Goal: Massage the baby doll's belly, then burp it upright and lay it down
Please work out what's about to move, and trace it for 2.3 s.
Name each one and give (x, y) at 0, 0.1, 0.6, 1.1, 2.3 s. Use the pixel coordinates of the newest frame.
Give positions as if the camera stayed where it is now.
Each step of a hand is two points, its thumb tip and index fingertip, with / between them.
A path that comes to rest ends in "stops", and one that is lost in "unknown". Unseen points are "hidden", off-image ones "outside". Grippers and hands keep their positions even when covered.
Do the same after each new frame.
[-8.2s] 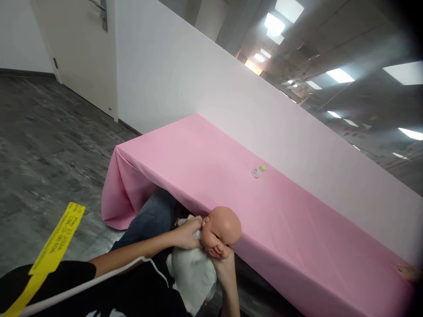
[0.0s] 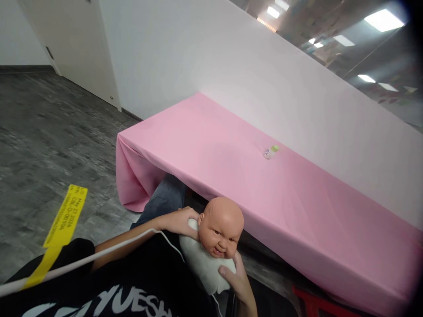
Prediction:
left hand: (202, 243)/(201, 234) (199, 240)/(204, 232) (187, 223)/(196, 215) (192, 226)/(198, 219) (189, 223)/(190, 219)
right hand: (221, 267)/(224, 245) (222, 267)/(224, 246) (231, 264)/(231, 248) (231, 262)/(230, 246) (228, 261)/(227, 243)

